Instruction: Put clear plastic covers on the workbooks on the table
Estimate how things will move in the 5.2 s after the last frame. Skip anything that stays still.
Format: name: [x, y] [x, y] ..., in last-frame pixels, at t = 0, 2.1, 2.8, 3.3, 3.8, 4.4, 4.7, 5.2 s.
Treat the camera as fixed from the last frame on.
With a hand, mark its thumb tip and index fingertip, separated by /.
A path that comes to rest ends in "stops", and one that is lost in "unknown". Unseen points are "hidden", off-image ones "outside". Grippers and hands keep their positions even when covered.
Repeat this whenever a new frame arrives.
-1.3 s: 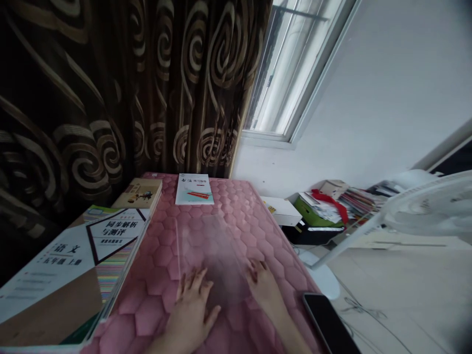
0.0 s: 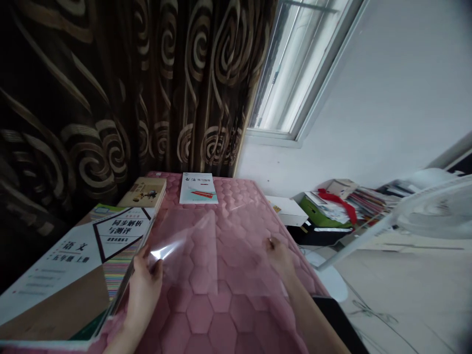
clear plastic book cover: [215, 252] [204, 255] stops
white and teal calligraphy workbook: [198, 188] [205, 179] [247, 255] [247, 255] [246, 256] stops
left hand: [160, 260]/[149, 248] [220, 286]/[222, 256] [211, 281]/[219, 255] [216, 299]/[217, 257] stops
right hand: [266, 240]/[264, 245] [218, 185]/[216, 183] [269, 266]/[270, 276] [272, 251]/[268, 257] [273, 252]/[271, 261] [272, 253]/[271, 262] [272, 253]/[271, 256] [271, 253]/[270, 253]

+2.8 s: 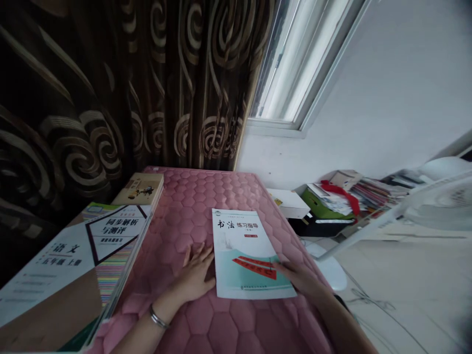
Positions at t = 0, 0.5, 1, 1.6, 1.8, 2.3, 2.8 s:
left hand: [211, 280]/[218, 253] [216, 298]/[217, 256] [218, 299]/[220, 258] [217, 301]/[218, 259] [216, 300]/[218, 258] [217, 301]/[218, 257] [223, 291]/[218, 259]
right hand: [270, 263]/[271, 273] [273, 247]/[269, 253] [275, 249]/[272, 257] [274, 249]/[272, 258] [273, 249]/[272, 252] stops

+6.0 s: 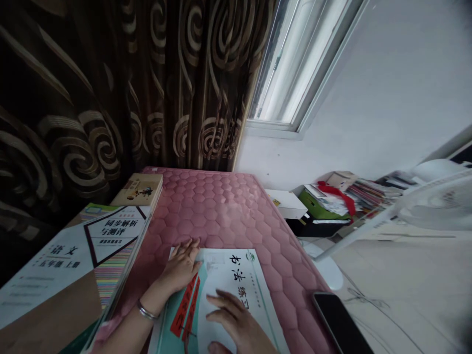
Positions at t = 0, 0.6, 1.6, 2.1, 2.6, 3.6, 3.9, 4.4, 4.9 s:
white and teal calligraphy workbook: [218, 300] [214, 301] [217, 297] [216, 303] [215, 279] [216, 276] stops
left hand: [199, 262]/[202, 248] [193, 270]/[197, 255] [178, 333]/[182, 331] [175, 273]/[174, 277] [179, 236]/[178, 241] [174, 231]/[176, 237] [175, 232]/[178, 239] [175, 236]/[175, 236] unknown
right hand: outside/[202, 326] outside/[203, 310] outside/[204, 327] [224, 266]/[227, 273] [191, 241]/[192, 227] [268, 248]/[269, 247] [260, 280]/[253, 278] [180, 251]/[179, 239] [183, 249]/[186, 235]

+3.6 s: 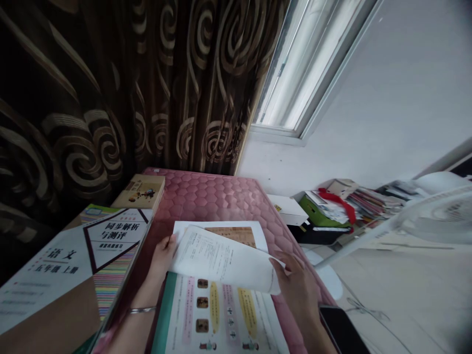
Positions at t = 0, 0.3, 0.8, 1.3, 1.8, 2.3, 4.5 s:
right hand: [274, 258]/[274, 256] [267, 293]/[259, 290] [182, 257]/[181, 244] [185, 255]/[188, 240] [187, 252]/[188, 236] [182, 261]/[182, 246] [246, 232]/[246, 232]

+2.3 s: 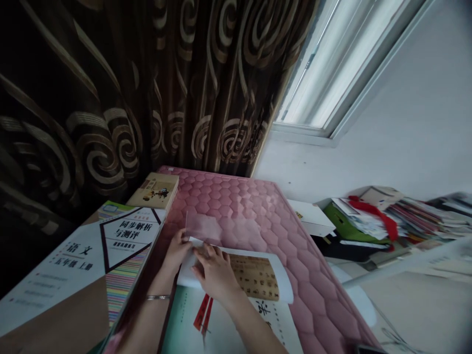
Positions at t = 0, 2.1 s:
clear plastic book cover: [221, 234] [224, 221]
left hand: [192, 244]/[191, 230] [195, 235]/[193, 227]
right hand: [193, 267]/[193, 250] [265, 242]/[264, 242]

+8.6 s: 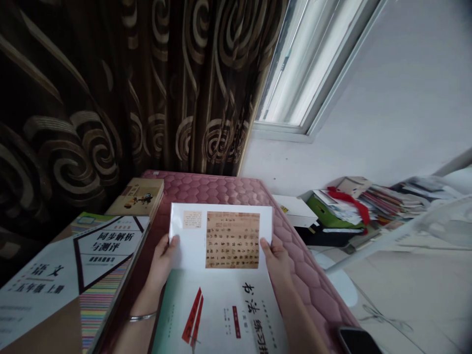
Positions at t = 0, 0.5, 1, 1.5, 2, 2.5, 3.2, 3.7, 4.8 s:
left hand: [179, 237]/[180, 238] [180, 238]/[179, 241] [180, 236]/[176, 245] [186, 245]/[175, 232] [184, 247]/[187, 236] [208, 257]/[209, 243] [206, 240]/[204, 226] [202, 230]/[203, 217] [178, 246]/[180, 233]
right hand: [261, 239]/[257, 242] [259, 240]/[256, 242] [260, 238]/[258, 245] [254, 234]/[252, 234] [248, 233]/[253, 231] [243, 239]/[241, 226] [225, 249]/[223, 242] [209, 231]/[210, 225] [222, 221]/[232, 214]

